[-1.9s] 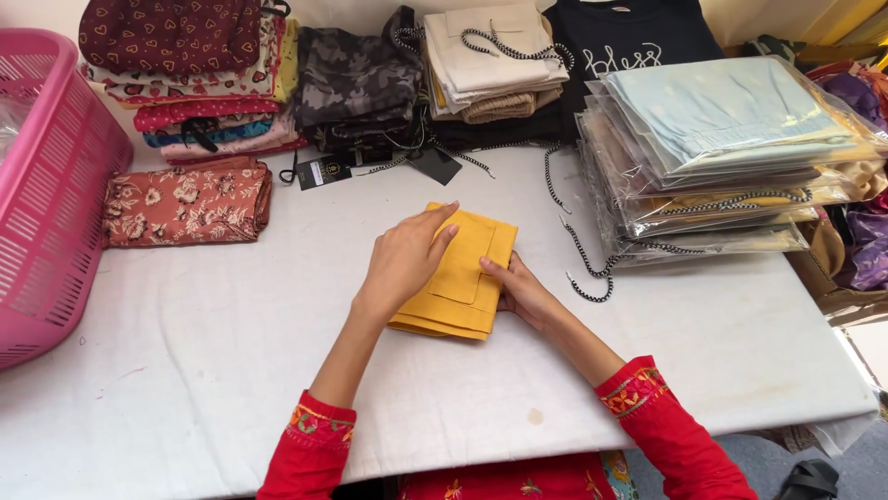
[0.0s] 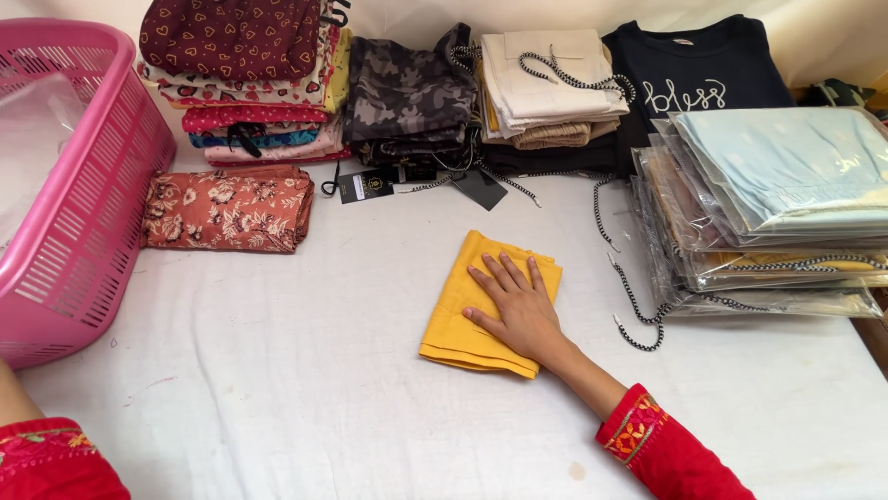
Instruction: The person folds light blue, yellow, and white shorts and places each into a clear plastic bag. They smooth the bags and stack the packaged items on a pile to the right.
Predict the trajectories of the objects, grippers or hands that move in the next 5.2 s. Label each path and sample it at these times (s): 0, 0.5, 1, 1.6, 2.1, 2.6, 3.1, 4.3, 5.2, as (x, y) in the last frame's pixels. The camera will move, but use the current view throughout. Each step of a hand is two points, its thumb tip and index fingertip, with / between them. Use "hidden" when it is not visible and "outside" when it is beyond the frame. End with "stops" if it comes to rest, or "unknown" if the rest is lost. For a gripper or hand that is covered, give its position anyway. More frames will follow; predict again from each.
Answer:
folded yellow shorts: (490, 304) (490, 304) (490, 304) (490, 304) (490, 304) (490, 304) (490, 304) (487, 305) (538, 305)
clear plastic bag: (31, 160) (4, 146) outside (344, 290) (454, 211) (447, 184) (408, 263) (245, 321) (270, 273)
right hand: (466, 316)/(474, 270) (462, 318)/(470, 273) (463, 316)/(471, 272) (469, 312)/(486, 253) (528, 256)/(505, 260) (528, 252)/(507, 263) (525, 260)/(515, 234) (504, 283)/(522, 241) (564, 285)/(558, 249)

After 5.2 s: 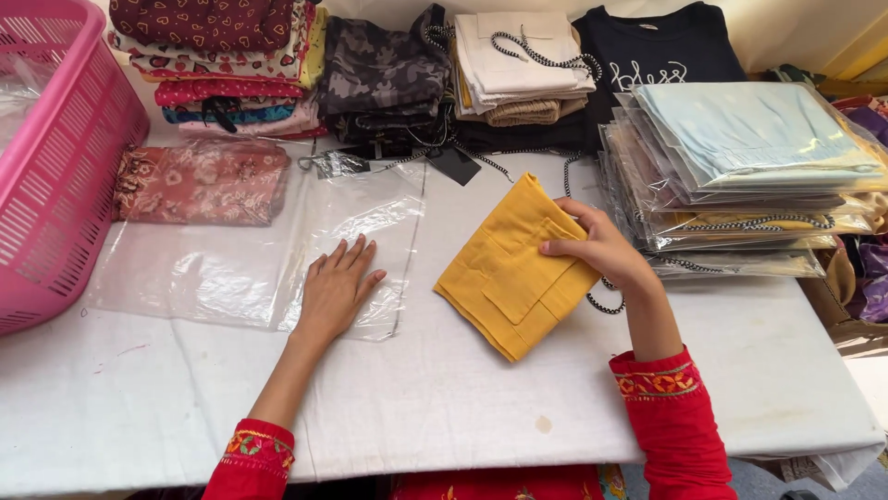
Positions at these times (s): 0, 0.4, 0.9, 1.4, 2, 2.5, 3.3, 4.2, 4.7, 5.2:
folded yellow shorts: (518, 268) (482, 272) (524, 261) (485, 277) (504, 302) (524, 303) (494, 367) (574, 381) (539, 369) (517, 308)
clear plastic bag: (257, 239) (298, 274) (293, 280) (301, 279) (293, 288) (301, 283) (317, 300) (293, 243) (324, 255) (332, 298)
left hand: (385, 278)/(371, 242) (405, 290)/(410, 261) (448, 330)/(435, 270) (428, 310)/(428, 265) (446, 324)/(441, 277) (411, 277)/(428, 258) (397, 216)/(391, 184) (422, 330)/(414, 326) (469, 313)/(459, 263) (456, 296)/(452, 262)
right hand: (542, 249)/(537, 218) (516, 244)/(507, 217) (557, 234)/(548, 204) (508, 244)/(497, 222) (519, 255)/(497, 234) (533, 264)/(515, 249) (489, 319)/(463, 306) (593, 330)/(554, 318) (550, 328)/(516, 317) (533, 273)/(520, 258)

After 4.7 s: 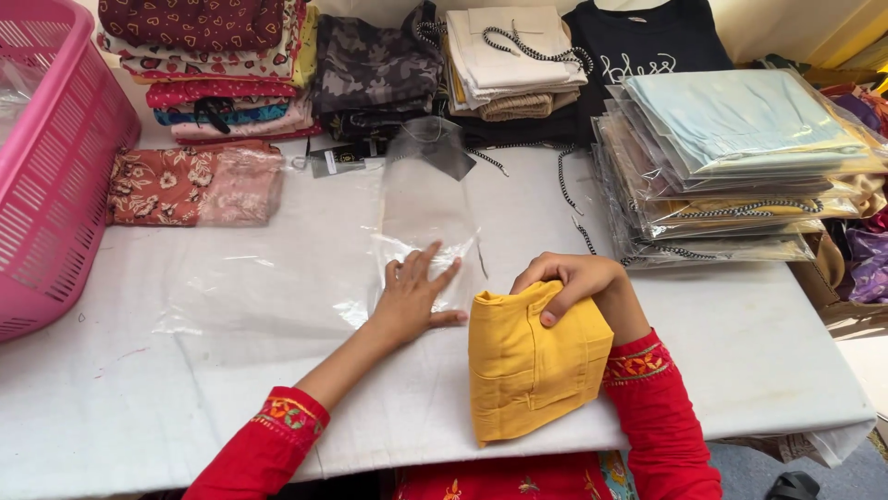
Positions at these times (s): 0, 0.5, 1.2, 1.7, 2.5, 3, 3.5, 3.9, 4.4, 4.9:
folded yellow shorts: (536, 358) (512, 300) (504, 232) (487, 277) (434, 291) (321, 300) (343, 282) (309, 271) (302, 249) (292, 241)
clear plastic bag: (319, 250) (328, 293) (335, 288) (334, 287) (346, 290) (335, 284) (374, 279) (373, 283) (369, 280) (366, 283)
left hand: (465, 306)/(454, 257) (451, 290)/(448, 256) (415, 256)/(425, 239) (429, 268)/(436, 244) (452, 288)/(461, 260) (452, 287)/(464, 259) (482, 313)/(484, 263) (498, 338)/(493, 275) (496, 341)/(492, 280) (492, 343)/(491, 282)
right hand: (545, 319)/(512, 309) (527, 266)/(514, 252) (537, 202)/(534, 188) (515, 214)/(517, 214) (447, 263)/(451, 219) (365, 279)/(380, 221) (402, 304)/(395, 240) (376, 313)/(366, 263) (350, 292)/(351, 257) (356, 294)/(349, 249)

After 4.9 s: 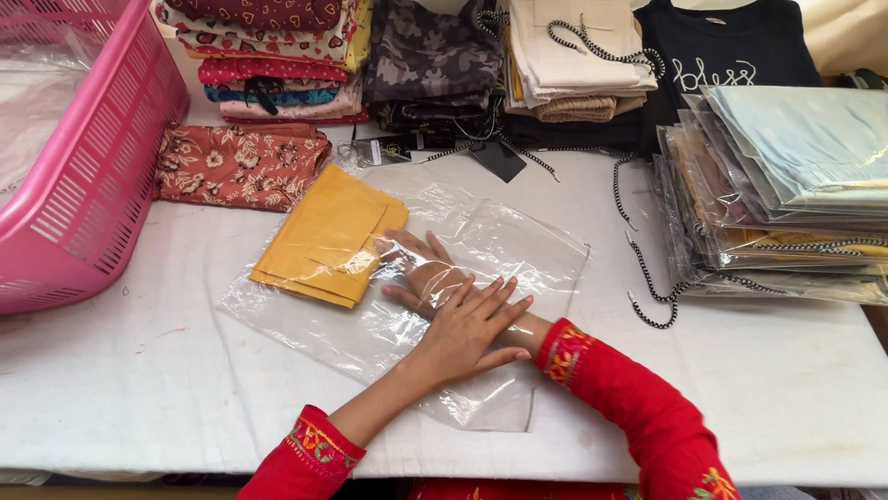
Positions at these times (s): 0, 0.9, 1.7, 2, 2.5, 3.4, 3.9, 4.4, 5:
folded yellow shorts: (330, 237) (378, 247) (378, 247) (378, 247) (378, 247) (437, 269) (443, 274) (457, 291) (462, 289)
clear plastic bag: (400, 285) (425, 292) (388, 274) (388, 266) (393, 272) (469, 275) (471, 272) (480, 289) (484, 296)
left hand: (526, 360)/(529, 296) (477, 473)/(485, 394) (373, 370)/(343, 335) (424, 344)/(393, 289) (401, 356)/(402, 338) (432, 295)/(405, 250) (415, 307)/(376, 267) (427, 284)/(420, 278) (419, 288)/(437, 293)
right hand: (388, 294)/(384, 247) (605, 375)/(602, 302) (482, 226)/(493, 202) (473, 227)/(484, 186) (446, 329)/(426, 250) (533, 234)/(526, 224) (531, 238)/(543, 213) (532, 262)/(524, 259) (542, 270)/(516, 273)

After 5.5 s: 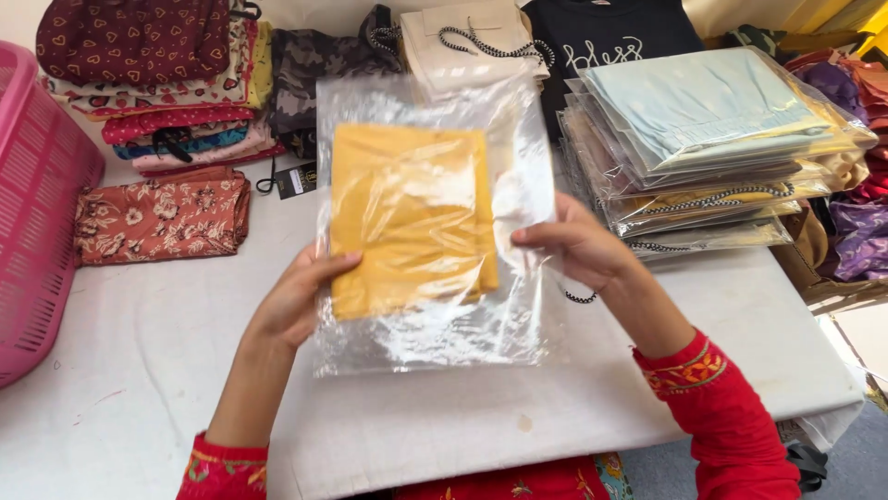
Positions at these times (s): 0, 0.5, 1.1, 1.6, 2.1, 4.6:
folded yellow shorts: (411, 218) (715, 91) (736, 92) (721, 102) stops
clear plastic bag: (433, 225) (719, 124) (739, 132) (720, 132) stops
left hand: (358, 252)/(371, 231) (565, 61)/(587, 87) (688, 138)/(667, 99) (663, 169)/(644, 110) (643, 183)/(628, 126) unknown
right hand: (522, 232)/(510, 202) (738, 156)/(771, 135) (852, 218)/(857, 198) (712, 134)/(718, 85) (696, 136)/(706, 89) (435, 334)/(427, 302)

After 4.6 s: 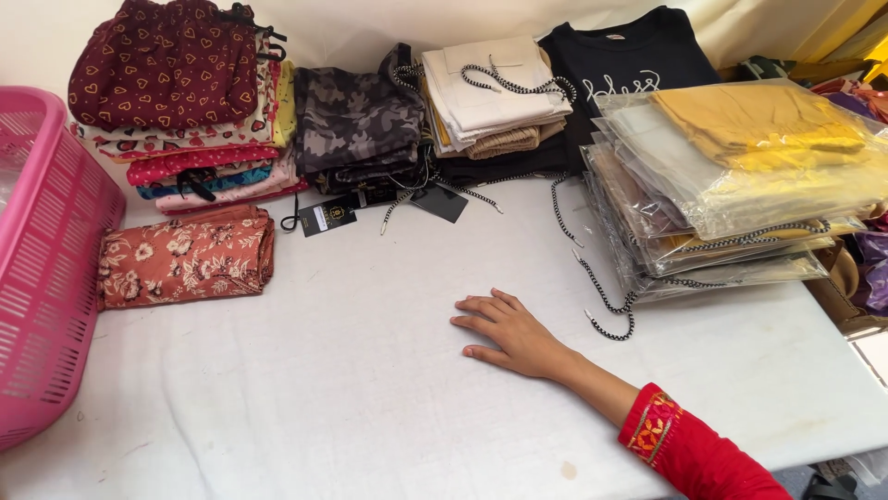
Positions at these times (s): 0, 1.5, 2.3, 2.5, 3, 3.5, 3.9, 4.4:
clear plastic bag: hidden (390, 332) (381, 337) (381, 337) (384, 338) (398, 363) (415, 384) (415, 384)
white drawstring shorts: (495, 83) (495, 83) (495, 83) (504, 82) (515, 50) (463, 301) (481, 321) (484, 340)
right hand: (464, 354)/(454, 321) (502, 321)/(495, 282) (462, 161)/(473, 103) (456, 138)/(468, 97) (517, 36)/(526, 23) (512, 251)/(506, 253) (527, 285)/(516, 260) (503, 311)/(500, 280)

